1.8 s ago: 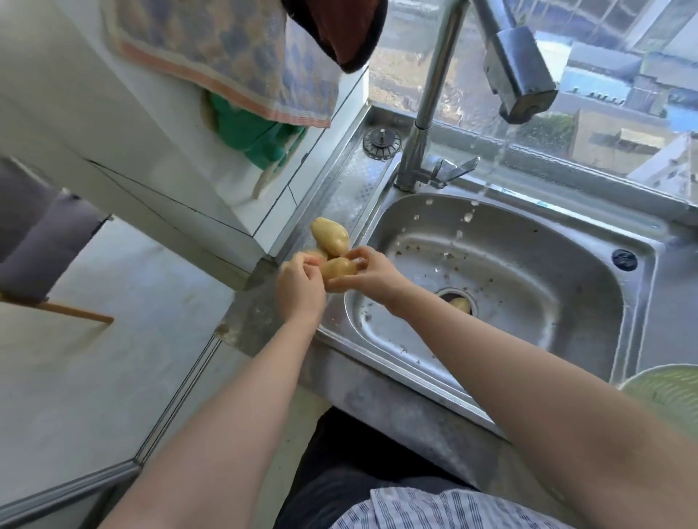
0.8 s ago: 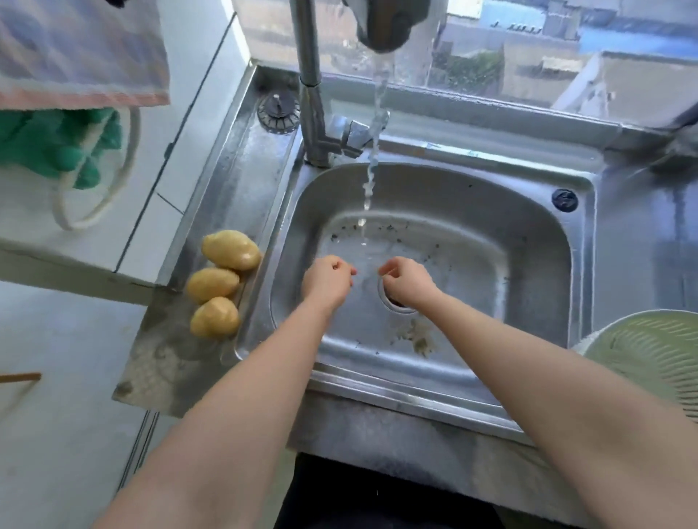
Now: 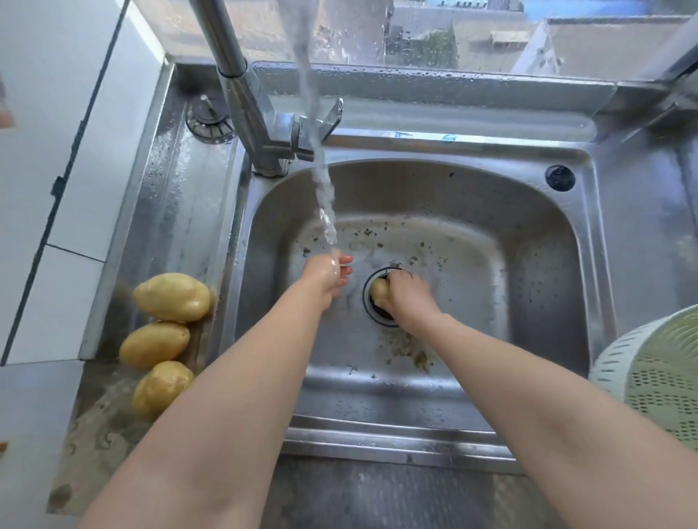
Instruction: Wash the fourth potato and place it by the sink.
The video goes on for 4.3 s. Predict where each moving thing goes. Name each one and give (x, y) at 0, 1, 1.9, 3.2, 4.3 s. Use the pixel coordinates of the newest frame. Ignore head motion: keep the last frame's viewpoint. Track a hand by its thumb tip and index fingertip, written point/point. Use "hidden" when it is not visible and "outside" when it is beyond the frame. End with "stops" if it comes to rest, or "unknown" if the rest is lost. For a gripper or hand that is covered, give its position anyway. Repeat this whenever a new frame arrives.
smooth yellow potato: (381, 291) (311, 242) (328, 219) (339, 240) (323, 252)
left hand: (338, 259)/(353, 262) (332, 223)/(332, 230) (304, 241)/(339, 269) (342, 242)/(358, 258) (292, 235)/(337, 266)
right hand: (377, 296)/(390, 277) (348, 213)/(324, 256) (297, 207)/(311, 218) (352, 191)/(339, 205) (343, 197)/(323, 208)

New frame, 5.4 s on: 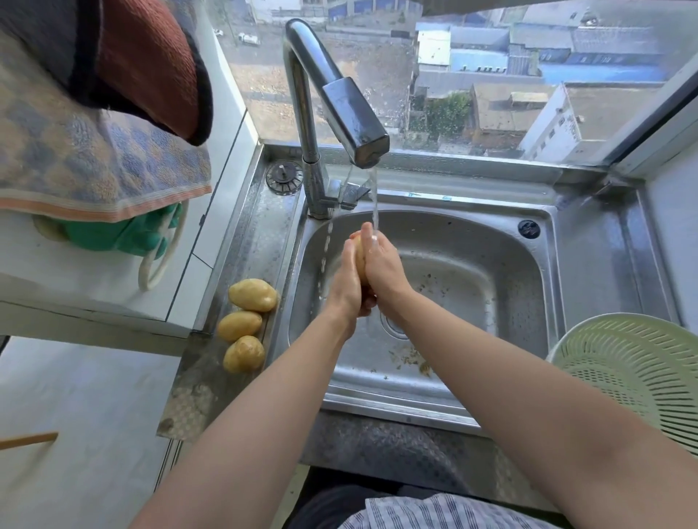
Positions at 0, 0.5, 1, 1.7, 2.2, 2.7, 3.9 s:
smooth yellow potato: (361, 262) (356, 268) (358, 267) (359, 266) (378, 267) hidden (330, 286)
left hand: (351, 240)/(384, 272) (339, 266)/(365, 263) (345, 258)/(372, 253) (345, 257)/(369, 255) (369, 238)/(397, 263) (365, 231)/(383, 267) (304, 260)/(323, 267)
right hand: (363, 226)/(348, 242) (369, 262)/(352, 234) (351, 256)/(342, 238) (360, 260)/(351, 240) (372, 237)/(359, 248) (386, 222)/(362, 234) (328, 273)/(323, 283)

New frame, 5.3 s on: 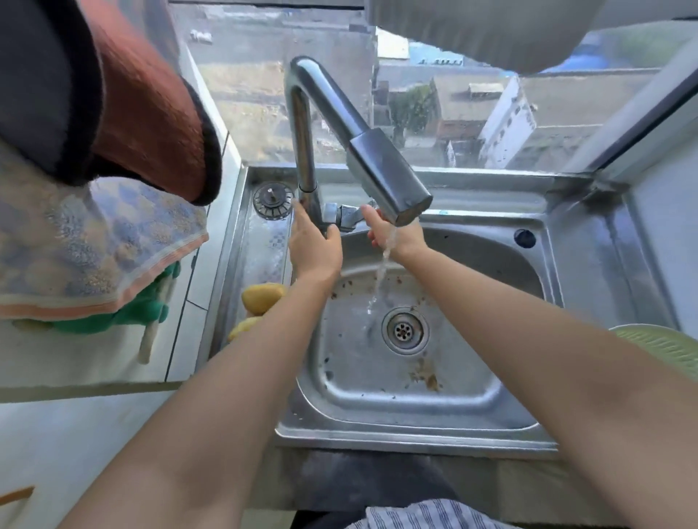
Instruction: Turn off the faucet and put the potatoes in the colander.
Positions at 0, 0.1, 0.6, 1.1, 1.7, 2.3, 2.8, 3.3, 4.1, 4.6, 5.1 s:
large oval yellow potato: (246, 328) (246, 328) (246, 328) (246, 328) (246, 328) (246, 328) (250, 328) (259, 328) (395, 304) (510, 306) (647, 429)
oval yellow potato: (248, 375) (248, 375) (248, 375) (248, 375) (248, 375) (248, 375) (247, 367) (244, 371) (342, 344) (465, 329) outside
lumpy yellow potato: hidden hidden hidden hidden hidden hidden hidden hidden (361, 374) (468, 369) hidden
smooth yellow potato: (265, 298) (265, 298) (265, 298) (265, 298) (265, 298) (265, 298) (260, 287) (259, 295) (389, 318) (492, 335) hidden

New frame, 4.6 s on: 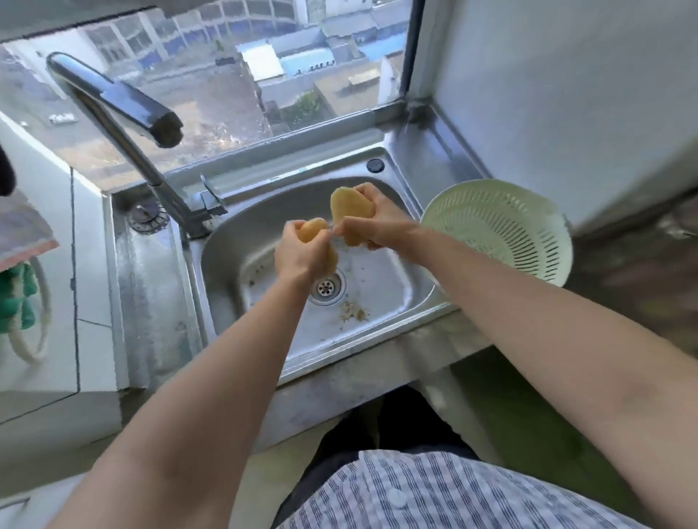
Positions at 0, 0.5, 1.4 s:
large oval yellow potato: (351, 205) (493, 258) (486, 277)
oval yellow potato: (313, 230) (483, 210) hidden
left hand: (338, 227)/(317, 228) (489, 222)/(477, 193) (484, 255)/(471, 249)
right hand: (334, 231)/(347, 203) (484, 280)/(490, 250) (487, 289)/(486, 233)

